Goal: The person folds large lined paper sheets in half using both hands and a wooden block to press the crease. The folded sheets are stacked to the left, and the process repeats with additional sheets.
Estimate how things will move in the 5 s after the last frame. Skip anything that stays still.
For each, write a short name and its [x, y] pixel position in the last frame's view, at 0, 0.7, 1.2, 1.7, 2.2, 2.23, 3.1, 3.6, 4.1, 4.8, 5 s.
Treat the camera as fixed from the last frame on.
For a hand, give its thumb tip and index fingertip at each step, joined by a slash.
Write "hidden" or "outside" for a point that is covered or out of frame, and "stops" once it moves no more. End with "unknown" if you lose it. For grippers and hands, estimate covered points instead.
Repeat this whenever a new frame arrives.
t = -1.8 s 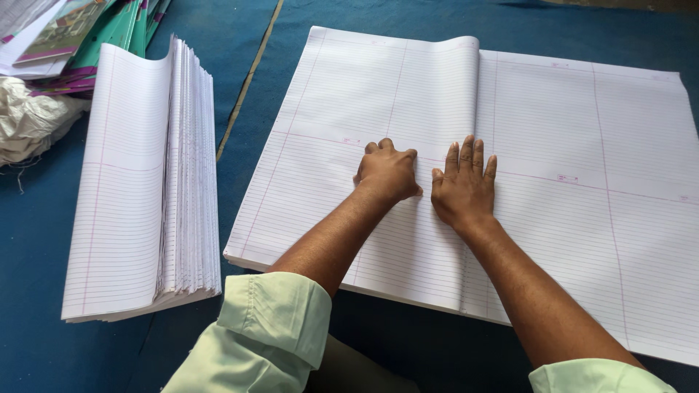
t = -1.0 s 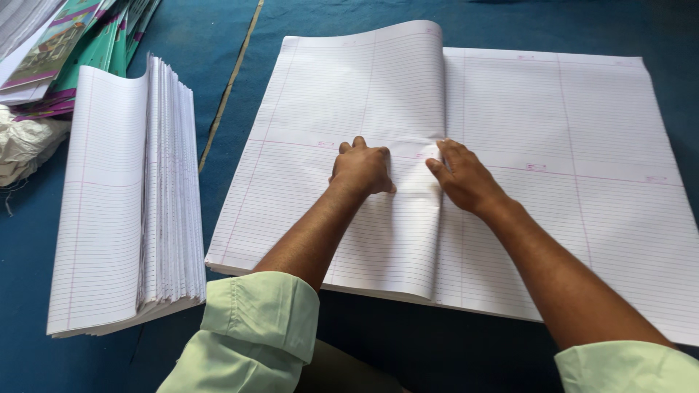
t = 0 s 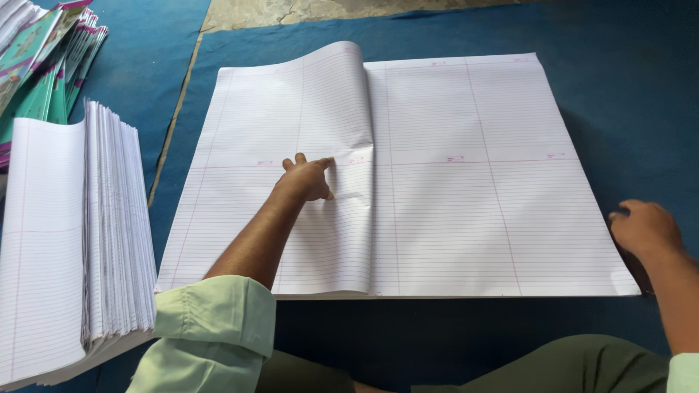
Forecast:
flat brown wooden block: [636, 265] [632, 244] [625, 173] [442, 163] [346, 199] [346, 198] [356, 115] [354, 79] [354, 61] [356, 71] [359, 86]
left hand: [333, 200]/[334, 157] [333, 201]/[333, 158] [333, 201]/[333, 158] [331, 199]/[330, 158] [329, 199]/[330, 159] [329, 199]/[330, 159] [325, 197]/[330, 158] [310, 187]/[328, 157] stops
right hand: [612, 209]/[629, 199] [618, 240]/[639, 246] [621, 177]/[636, 172] [463, 165]/[460, 158] [372, 210]/[356, 189] [373, 211]/[356, 189] [377, 130]/[367, 110] [373, 91]/[370, 70] [372, 69]/[376, 52] [371, 85]/[368, 64] [372, 97]/[369, 78]

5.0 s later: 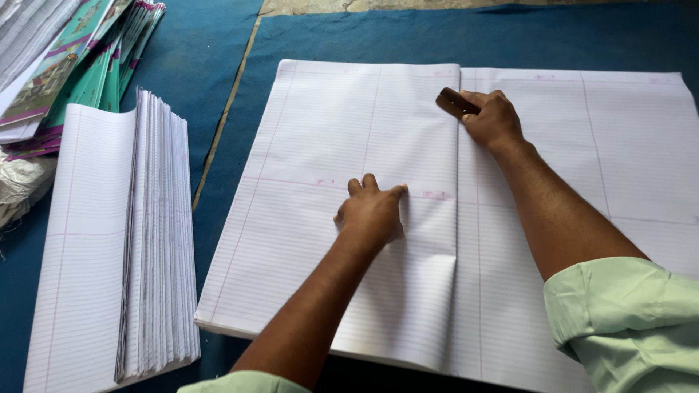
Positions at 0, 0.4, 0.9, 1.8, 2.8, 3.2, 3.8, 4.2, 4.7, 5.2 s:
folded bunch of lined paper sheets: [345, 199] [344, 200] [347, 201] [344, 205] [347, 200] [347, 198] [344, 201] [343, 202] [364, 202] [433, 208]
flat brown wooden block: [467, 111] [470, 151] [467, 222] [480, 339] [569, 248] [630, 239] stops
left hand: [384, 227]/[404, 189] [401, 239]/[406, 187] [406, 241]/[396, 189] [405, 240]/[394, 191] [405, 239]/[394, 192] [382, 238]/[393, 185] [407, 234]/[397, 190] [399, 240]/[387, 208] [351, 216]/[351, 218] [319, 206]/[307, 196]
right hand: [464, 116]/[461, 92] [467, 159]/[454, 132] [467, 231]/[444, 203] [487, 345]/[451, 326] [568, 247]/[564, 211] [631, 238]/[631, 223] [466, 221]/[478, 208] [448, 202]/[461, 210] [468, 189]/[468, 206] [550, 198]/[546, 213]

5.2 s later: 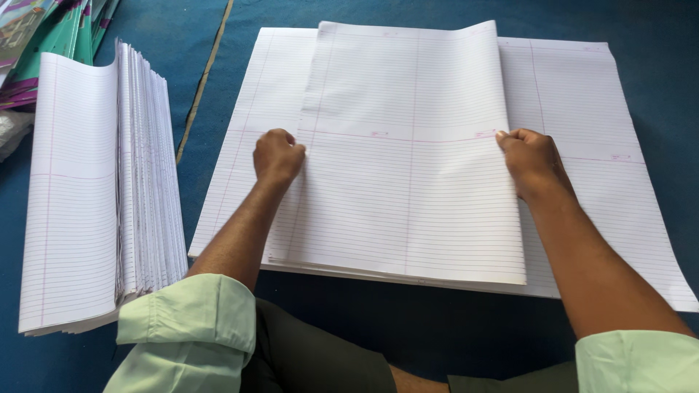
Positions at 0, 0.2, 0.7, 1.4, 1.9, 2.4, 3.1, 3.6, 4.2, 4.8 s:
folded bunch of lined paper sheets: [404, 147] [418, 149] [397, 147] [384, 148] [368, 141] [357, 141] stops
left hand: [303, 147]/[291, 140] [313, 149]/[305, 146] [314, 152]/[311, 150] [310, 154]/[310, 151] [319, 151]/[310, 151] [329, 158]/[305, 153] [318, 156]/[310, 150] [313, 151]/[310, 151] [317, 143]/[306, 148] [317, 145]/[311, 148]
right hand: [499, 136]/[496, 150] [510, 134]/[508, 147] [492, 112]/[469, 117] [405, 160]/[434, 124] [364, 153]/[391, 120] [379, 142]/[391, 114] [373, 153]/[387, 119] [372, 156]/[387, 121] stops

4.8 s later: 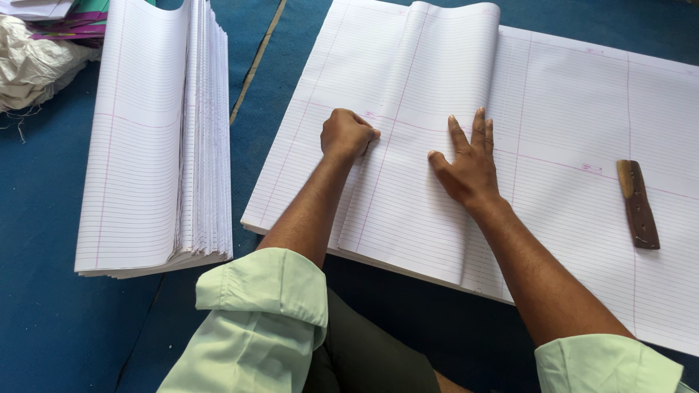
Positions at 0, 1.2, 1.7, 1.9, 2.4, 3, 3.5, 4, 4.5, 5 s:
flat brown wooden block: [638, 204] [638, 204] [638, 204] [638, 204] [638, 204] [638, 204] [637, 208] [613, 195] [478, 166] [484, 167]
left hand: [380, 131]/[372, 134] [380, 129]/[371, 133] [369, 133]/[366, 132] [371, 129]/[377, 121] [406, 147]/[398, 134] [423, 175]/[423, 126] [424, 178]/[426, 125] [424, 178]/[425, 124] [421, 175]/[426, 122] [424, 176]/[433, 114]
right hand: [431, 157]/[453, 121] [433, 154]/[461, 117] [428, 154]/[455, 118] [428, 152]/[452, 116] [415, 154]/[448, 117] [492, 164]/[489, 139] [612, 189]/[640, 190] [593, 194]/[603, 191] [476, 170]/[467, 147] [480, 178]/[473, 149]

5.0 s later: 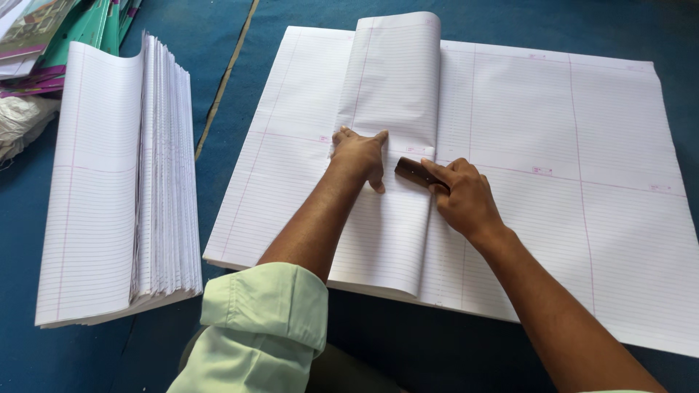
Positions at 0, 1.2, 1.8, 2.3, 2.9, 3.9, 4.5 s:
flat brown wooden block: [429, 179] [436, 70] [439, 46] [443, 42] [443, 72] [432, 168] [425, 237]
left hand: [382, 192]/[386, 130] [378, 190]/[377, 123] [373, 188]/[376, 123] [373, 188]/[376, 124] [377, 193]/[376, 126] [386, 193]/[362, 137] [389, 193]/[364, 142]
right hand: [434, 188]/[424, 161] [436, 81]/[437, 58] [440, 54]/[450, 33] [442, 48]/[455, 28] [441, 81]/[444, 59] [432, 176]/[424, 153] [428, 245]/[408, 222]

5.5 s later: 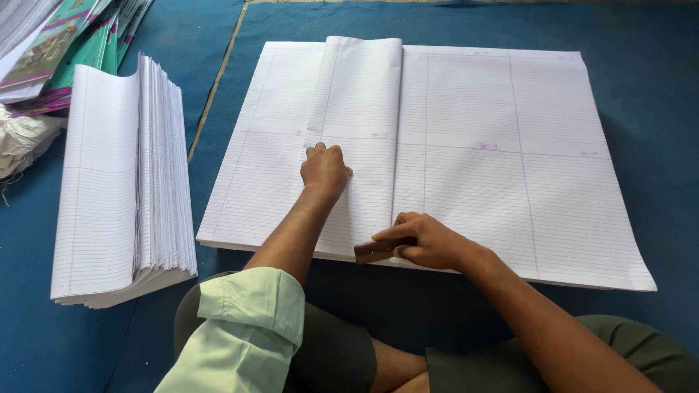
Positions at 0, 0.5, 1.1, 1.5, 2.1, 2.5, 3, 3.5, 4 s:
folded bunch of lined paper sheets: [347, 145] [349, 144] [348, 144] [361, 139] [396, 116] [373, 140] [351, 147] [299, 130] [163, 117]
flat brown wooden block: [388, 248] [473, 192] [488, 188] [499, 194] stops
left hand: [351, 169]/[337, 167] [394, 170]/[372, 164] [383, 156]/[385, 156] [390, 135]/[391, 143] [372, 93]/[374, 82] [331, 140]/[336, 136] [317, 165]/[311, 160] [269, 142]/[259, 129] [131, 139]/[124, 124]
right hand: [398, 252]/[374, 239] [472, 191]/[469, 172] [467, 170]/[481, 144] [442, 167]/[460, 149] [437, 159]/[426, 174] [410, 182]/[415, 181] [380, 189]/[392, 181] [319, 170]/[333, 155] [187, 165]/[208, 141]

